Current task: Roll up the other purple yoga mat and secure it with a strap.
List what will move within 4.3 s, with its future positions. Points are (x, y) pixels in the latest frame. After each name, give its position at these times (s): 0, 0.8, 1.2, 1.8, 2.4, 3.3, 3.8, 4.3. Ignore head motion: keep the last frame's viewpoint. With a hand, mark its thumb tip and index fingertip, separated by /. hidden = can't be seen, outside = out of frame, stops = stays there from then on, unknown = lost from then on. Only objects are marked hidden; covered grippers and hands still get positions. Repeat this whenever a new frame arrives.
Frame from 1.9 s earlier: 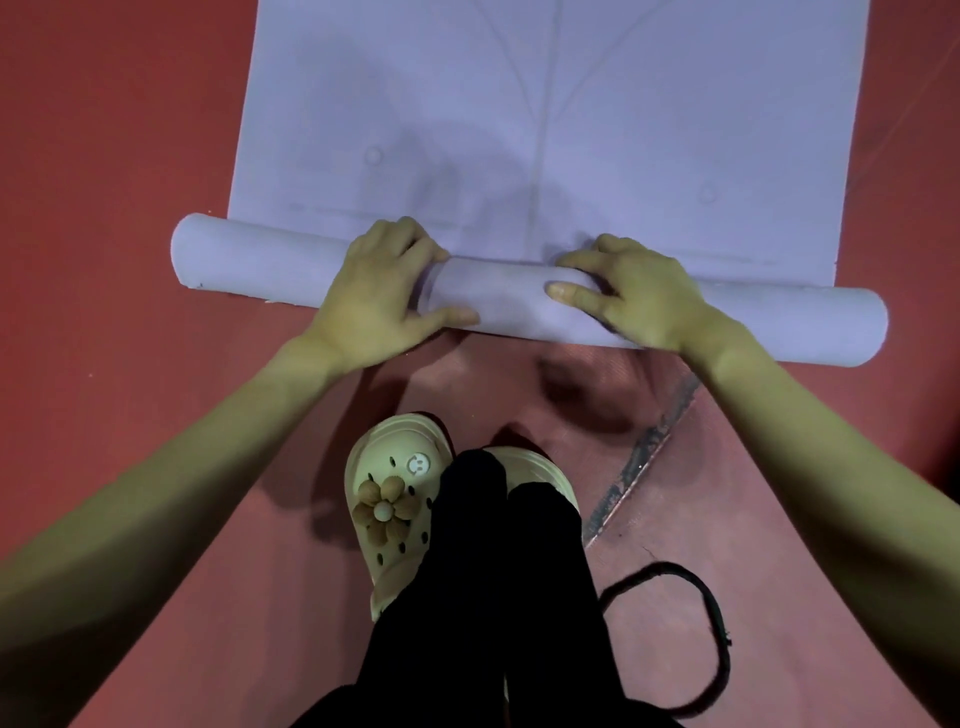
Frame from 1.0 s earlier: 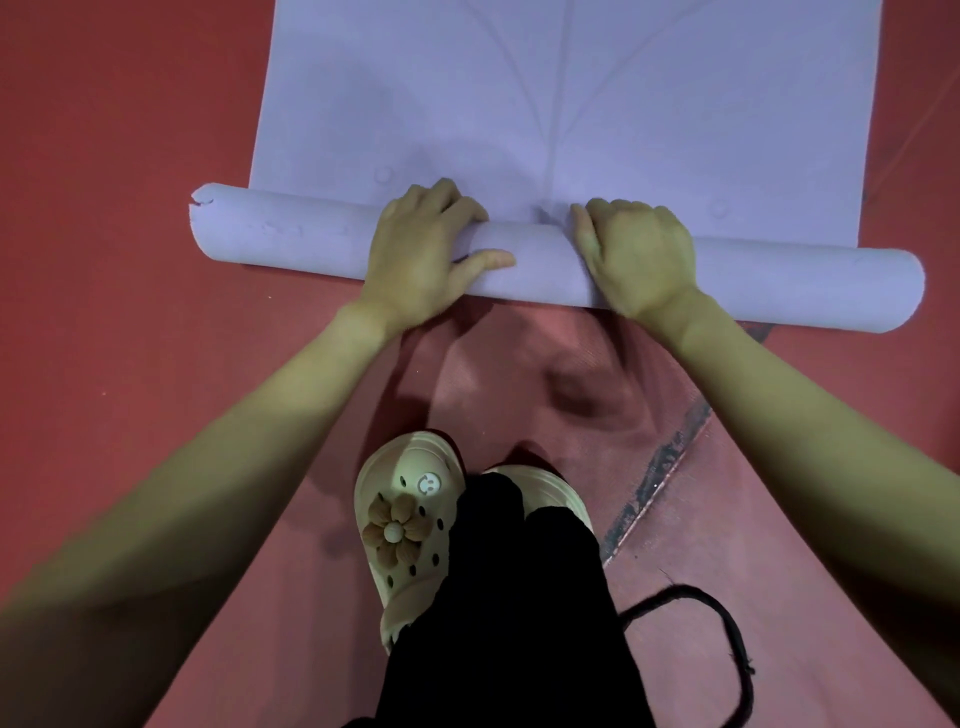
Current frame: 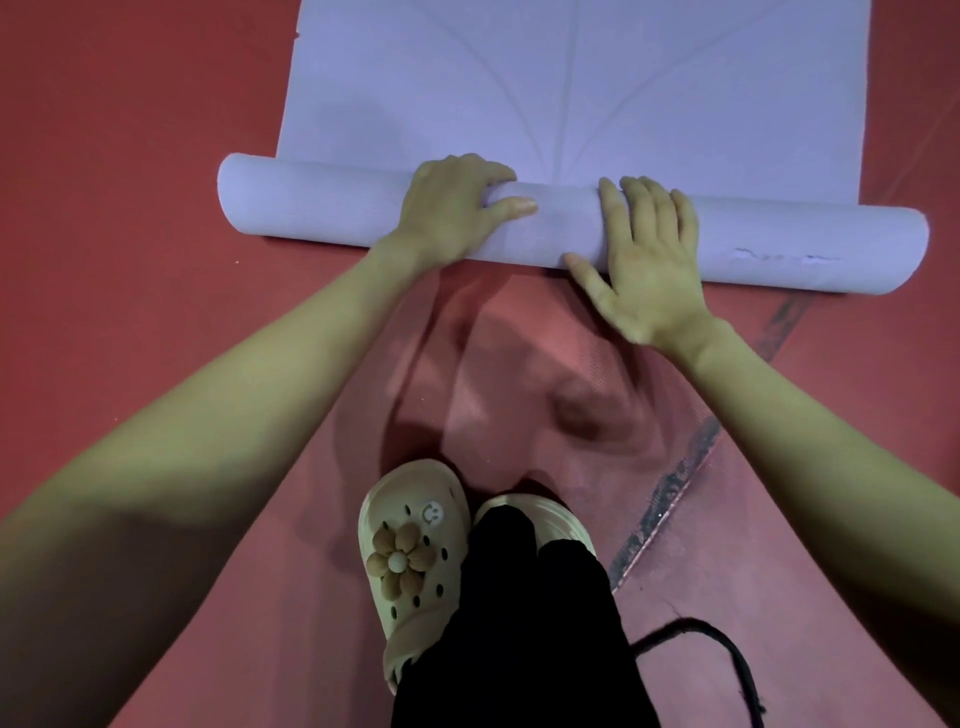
purple yoga mat: (567, 207) (555, 292) (558, 295) (565, 257) (577, 206) (577, 170) (567, 284) (575, 258)
left hand: (535, 199)/(505, 192) (504, 333)/(489, 265) (514, 345)/(497, 277) (507, 301)/(491, 236) (538, 245)/(519, 174) (532, 223)/(512, 130) (531, 343)/(503, 259) (551, 265)/(529, 228)
right hand: (572, 253)/(614, 188) (579, 358)/(587, 297) (576, 353)/(574, 307) (594, 245)/(608, 238) (622, 212)/(641, 177) (620, 248)/(650, 157) (615, 357)/(613, 279) (617, 348)/(656, 243)

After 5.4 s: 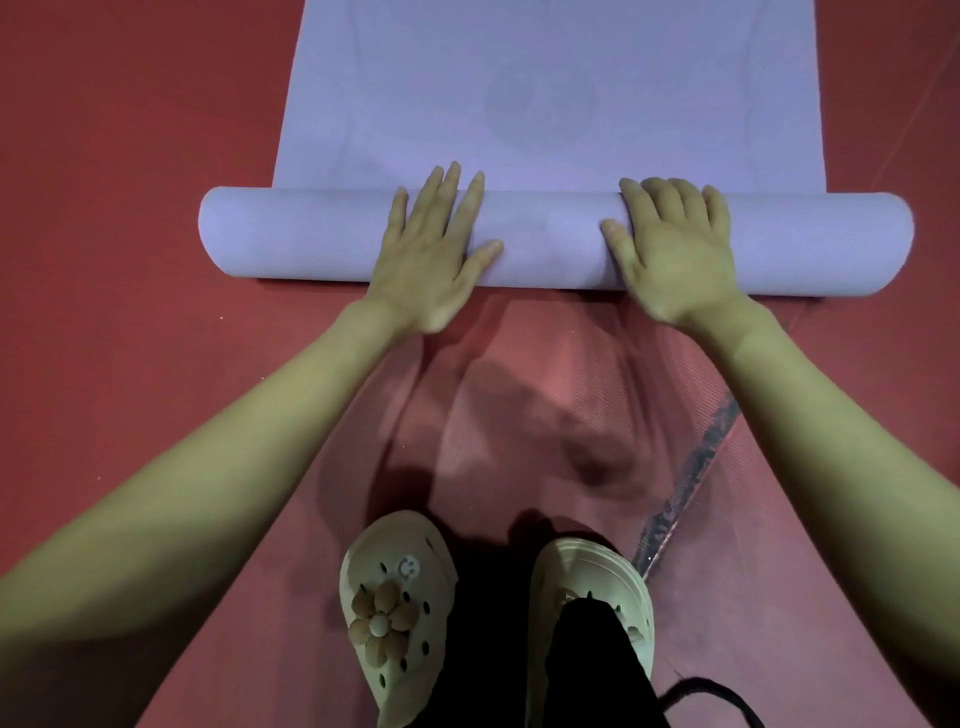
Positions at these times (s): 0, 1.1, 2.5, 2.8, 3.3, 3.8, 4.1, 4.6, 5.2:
purple yoga mat: (552, 225) (540, 343) (548, 249) (544, 226) (545, 189) (553, 270) (550, 342) (555, 305) (552, 256)
left hand: (490, 242)/(473, 175) (486, 403)/(464, 317) (494, 224)/(482, 176) (488, 242)/(481, 184) (497, 256)/(492, 135) (499, 348)/(488, 239) (494, 423)/(493, 304) (519, 288)/(502, 232) (498, 247)/(488, 194)
right hand: (610, 226)/(634, 182) (601, 426)/(610, 330) (602, 259)/(623, 209) (601, 204)/(618, 174) (584, 274)/(620, 138) (604, 343)/(622, 239) (610, 418)/(623, 311) (587, 330)/(617, 258) (603, 252)/(627, 205)

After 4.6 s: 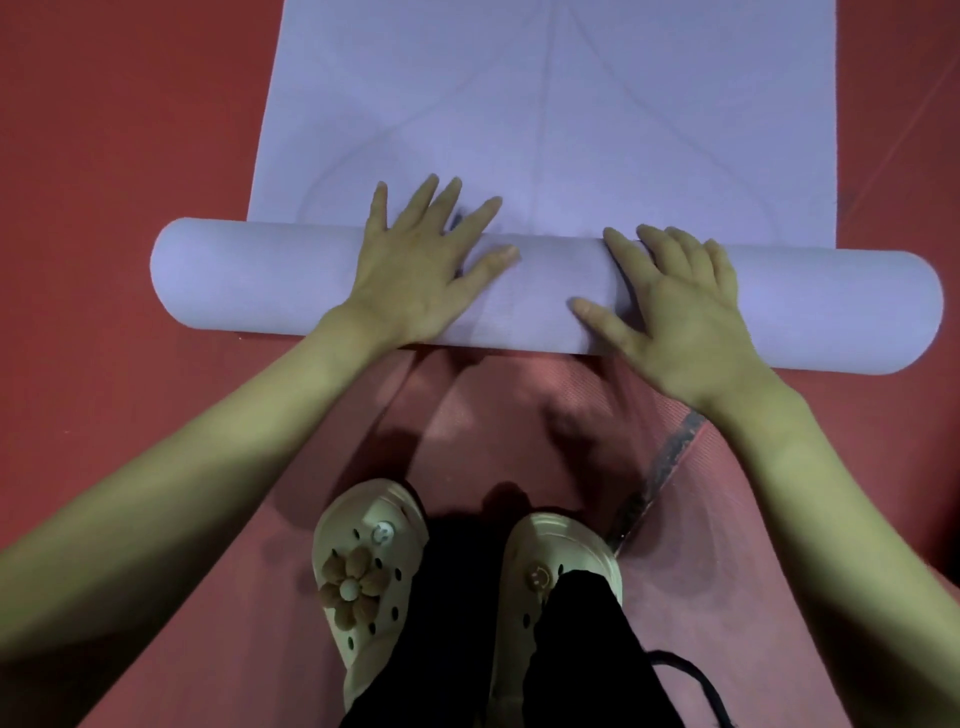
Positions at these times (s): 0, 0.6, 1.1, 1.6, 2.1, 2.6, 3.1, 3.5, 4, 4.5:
purple yoga mat: (545, 276) (544, 225) (545, 194) (539, 284) (539, 326) (539, 280) (545, 236) (546, 211) (552, 172) (563, 271)
left hand: (508, 255)/(494, 197) (488, 211)/(482, 155) (505, 271)/(479, 136) (484, 369)/(477, 241) (494, 321)/(495, 264) (491, 227)/(469, 171) (499, 196)/(485, 148) (491, 226)/(482, 160) (523, 256)/(502, 104) (514, 361)/(495, 227)
right hand: (576, 303)/(612, 231) (597, 223)/(625, 176) (555, 254)/(615, 141) (575, 386)/(595, 253) (568, 412)/(573, 292) (592, 254)/(598, 234) (609, 235)/(624, 185) (602, 180)/(617, 151) (594, 279)/(627, 118) (604, 345)/(627, 229)

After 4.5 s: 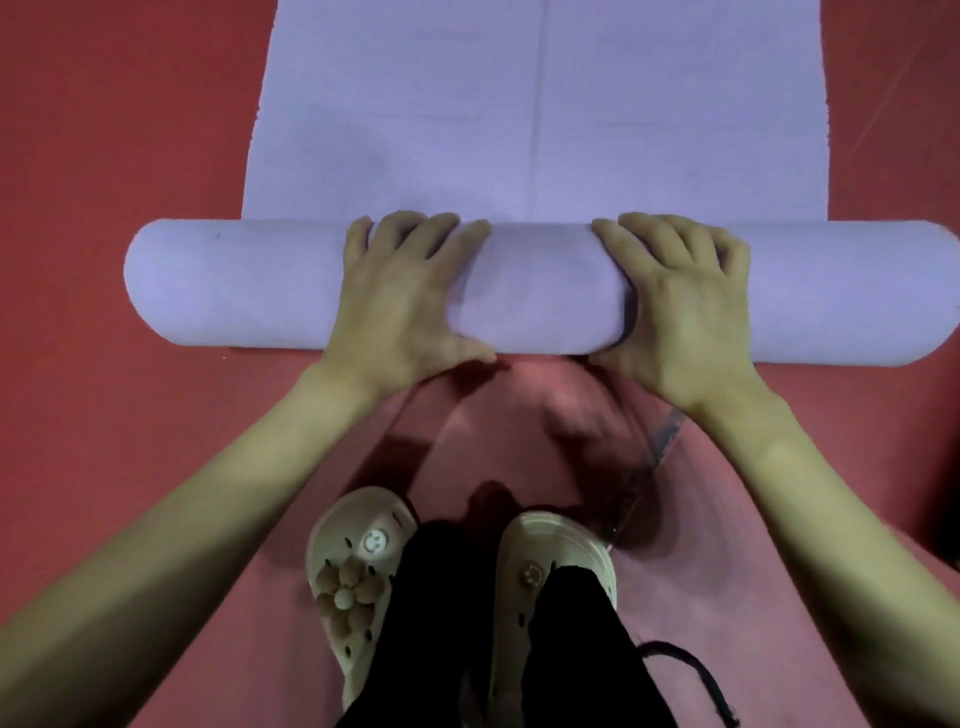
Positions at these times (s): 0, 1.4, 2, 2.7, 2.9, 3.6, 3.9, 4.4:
purple yoga mat: (542, 273) (539, 256) (541, 193) (539, 155) (534, 201) (531, 285) (538, 263) (540, 228)
left hand: (497, 365)/(471, 232) (488, 243)/(473, 201) (481, 213)/(467, 152) (477, 258)/(478, 104) (474, 302)/(470, 156) (497, 310)/(465, 231) (497, 235)/(466, 168) (500, 224)/(471, 155)
right hand: (586, 344)/(602, 228) (594, 256)/(615, 206) (588, 199)/(615, 146) (580, 268)/(617, 113) (573, 315)/(607, 166) (567, 385)/(597, 241) (590, 275)/(618, 215) (573, 261)/(611, 171)

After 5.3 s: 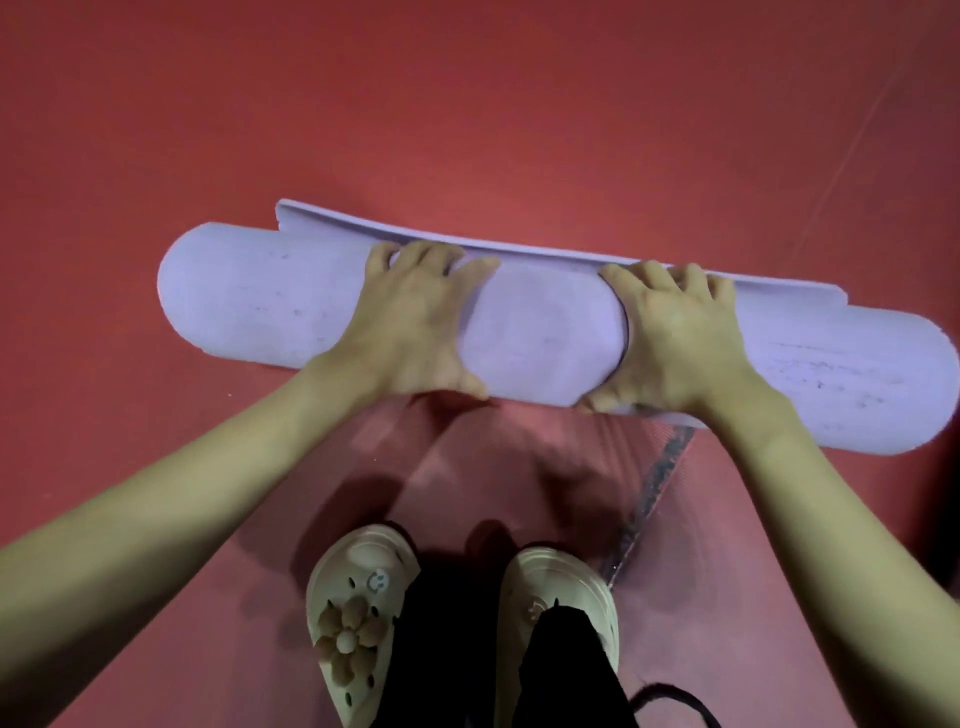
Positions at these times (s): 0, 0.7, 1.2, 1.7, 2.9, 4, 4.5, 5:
purple yoga mat: (552, 327) (570, 362) (578, 406) (587, 448) (655, 12) hidden hidden hidden
black elastic loop strap: (677, 704) (677, 704) (677, 704) (650, 723) outside hidden hidden hidden
left hand: (484, 399)/(480, 262) (540, 425)/(556, 257) (523, 493)/(534, 347) (526, 519)/(544, 396) (631, 297)/(903, 214) unknown
right hand: (585, 417)/(606, 281) (597, 441)/(625, 282) (735, 550)/(731, 522) (665, 691)/(673, 662) unknown

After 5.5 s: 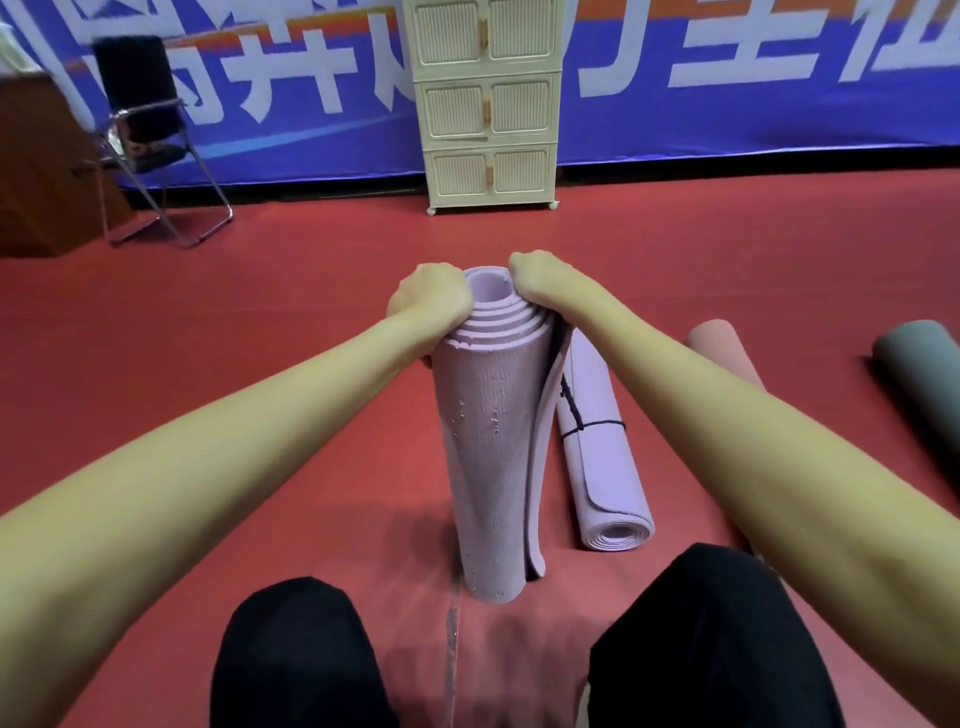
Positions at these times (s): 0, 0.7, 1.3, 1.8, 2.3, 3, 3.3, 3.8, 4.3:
purple yoga mat: (497, 428) (501, 427) (502, 423) (503, 425) (499, 430) (490, 431) (488, 432) (485, 435) (479, 440)
black elastic loop strap: (571, 401) (580, 369) (568, 290) (515, 250) (516, 278) (493, 284) (481, 284) (474, 315) (463, 362)
left hand: (436, 289)/(445, 298) (477, 267)/(452, 298) (486, 284)/(481, 296) (492, 299)/(483, 290) (486, 290)/(478, 298) (476, 287)/(433, 277) (459, 280)/(434, 299) (446, 385)/(409, 324) (442, 364)/(393, 368)
right hand: (528, 275)/(520, 285) (524, 256)/(534, 277) (565, 274)/(557, 269) (533, 250)/(528, 244) (535, 281)/(536, 293) (486, 371)/(510, 308) (469, 365)/(514, 315) (478, 365)/(521, 288) (490, 368)/(522, 360)

